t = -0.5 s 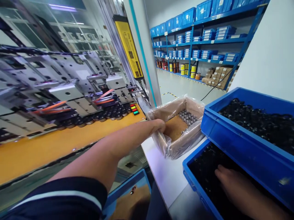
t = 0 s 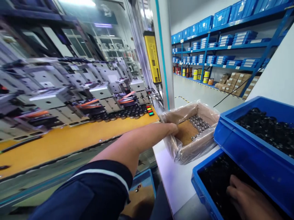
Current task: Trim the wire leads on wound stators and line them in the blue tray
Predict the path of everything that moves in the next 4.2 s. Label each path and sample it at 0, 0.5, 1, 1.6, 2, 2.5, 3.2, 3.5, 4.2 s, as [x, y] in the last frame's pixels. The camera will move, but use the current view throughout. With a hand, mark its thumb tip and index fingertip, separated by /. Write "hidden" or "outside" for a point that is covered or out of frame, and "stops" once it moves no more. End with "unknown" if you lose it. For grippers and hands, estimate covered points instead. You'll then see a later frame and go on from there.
black plastic end cap: hidden hidden [208, 186] outside outside outside outside outside outside

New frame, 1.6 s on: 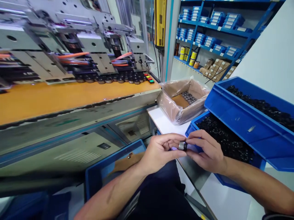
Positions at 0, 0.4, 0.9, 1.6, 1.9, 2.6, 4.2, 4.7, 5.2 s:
silver metal stator core: [181, 145] [181, 145] [183, 147] [182, 147] [182, 147] [183, 150] [169, 137] [180, 144] [179, 147]
left hand: [187, 157]/[185, 140] [185, 157]/[184, 139] [187, 159]/[187, 141] [187, 159]/[186, 142] [187, 158]/[185, 141] [189, 161]/[188, 143] [175, 144]/[173, 130] [186, 155]/[185, 138] [184, 159]/[184, 140]

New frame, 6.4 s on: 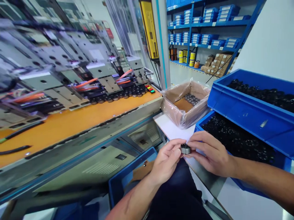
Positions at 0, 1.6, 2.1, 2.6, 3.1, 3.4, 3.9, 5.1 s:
silver metal stator core: hidden hidden hidden hidden [184, 115] [176, 148] [184, 155] [183, 157]
black plastic end cap: hidden hidden hidden hidden hidden [195, 143] [188, 156] [186, 158]
right hand: [190, 153]/[187, 147] [229, 135]/[218, 136] unknown

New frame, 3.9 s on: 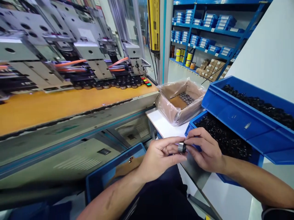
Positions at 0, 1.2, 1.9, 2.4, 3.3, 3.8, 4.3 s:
silver metal stator core: [181, 147] [179, 149] [178, 150] [179, 151] [172, 151] [167, 144] [169, 140]
black plastic end cap: [184, 148] [183, 150] [182, 151] [183, 153] [168, 151] [164, 143] [166, 140]
left hand: [187, 159]/[186, 140] [186, 160]/[184, 143] [186, 163]/[184, 144] [186, 164]/[186, 145] [175, 157]/[176, 147] [173, 152]/[167, 137] [175, 147]/[173, 135]
right hand: [188, 146]/[185, 145] [186, 155]/[184, 148] stops

